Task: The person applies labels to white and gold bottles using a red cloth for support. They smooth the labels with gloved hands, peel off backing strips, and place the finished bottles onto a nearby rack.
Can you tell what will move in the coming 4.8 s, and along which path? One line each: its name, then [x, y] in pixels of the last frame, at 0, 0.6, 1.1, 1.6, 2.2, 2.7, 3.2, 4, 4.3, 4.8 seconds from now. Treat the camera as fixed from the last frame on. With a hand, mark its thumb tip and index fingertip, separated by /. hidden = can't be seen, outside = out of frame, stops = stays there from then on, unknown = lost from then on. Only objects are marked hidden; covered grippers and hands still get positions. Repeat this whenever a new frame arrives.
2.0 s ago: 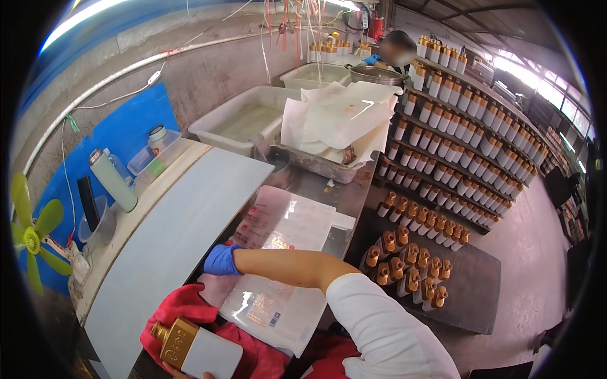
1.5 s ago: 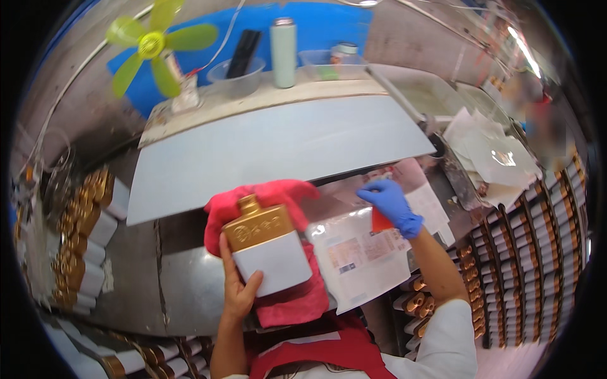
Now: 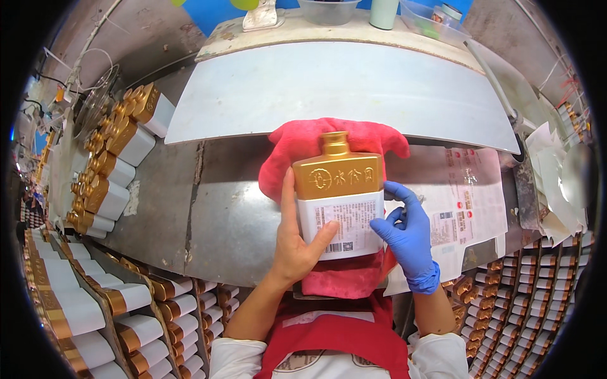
left hand: [334, 224]/[291, 171] [326, 216]/[290, 167] [326, 221]/[289, 170] [313, 232]/[288, 182] [338, 224]/[296, 172] [337, 219]/[296, 170] [338, 221]/[298, 172] [325, 227]/[295, 174] [329, 229]/[296, 174] [333, 225]/[296, 173]
right hand: [367, 222]/[386, 186] [359, 226]/[381, 183] [359, 226]/[382, 182] [377, 230]/[386, 196] [359, 224]/[377, 189] [360, 221]/[377, 189] [362, 222]/[377, 188] [369, 224]/[385, 187] [360, 227]/[384, 188] [359, 224]/[381, 187]

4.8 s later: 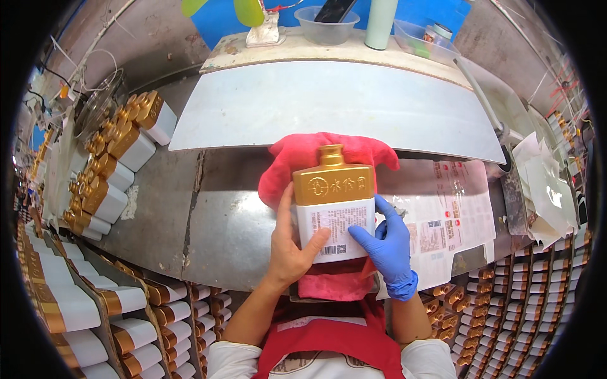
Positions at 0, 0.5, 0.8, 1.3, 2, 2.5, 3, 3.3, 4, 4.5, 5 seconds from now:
red plastic squeegee: [370, 266] [370, 266] [370, 266] [424, 228] [401, 209] [340, 242] [319, 271] [282, 195] [326, 237] [384, 207] [369, 223]
left hand: [328, 231]/[294, 182] [324, 216]/[292, 175] [320, 214]/[292, 174] [320, 234]/[296, 177] [322, 234]/[297, 178] [313, 231]/[297, 177] [308, 226]/[302, 182] [307, 227]/[301, 186] [298, 262]/[281, 213] [307, 281]/[313, 265] [328, 257]/[291, 205]
right hand: [352, 230]/[372, 198] [358, 219]/[374, 192] [363, 212]/[372, 190] [424, 225]/[425, 208] [398, 215]/[413, 196] [361, 254]/[358, 251] [348, 283]/[337, 277] [339, 201]/[338, 184] [359, 237]/[352, 233] [391, 226]/[388, 220] [370, 247]/[366, 241]

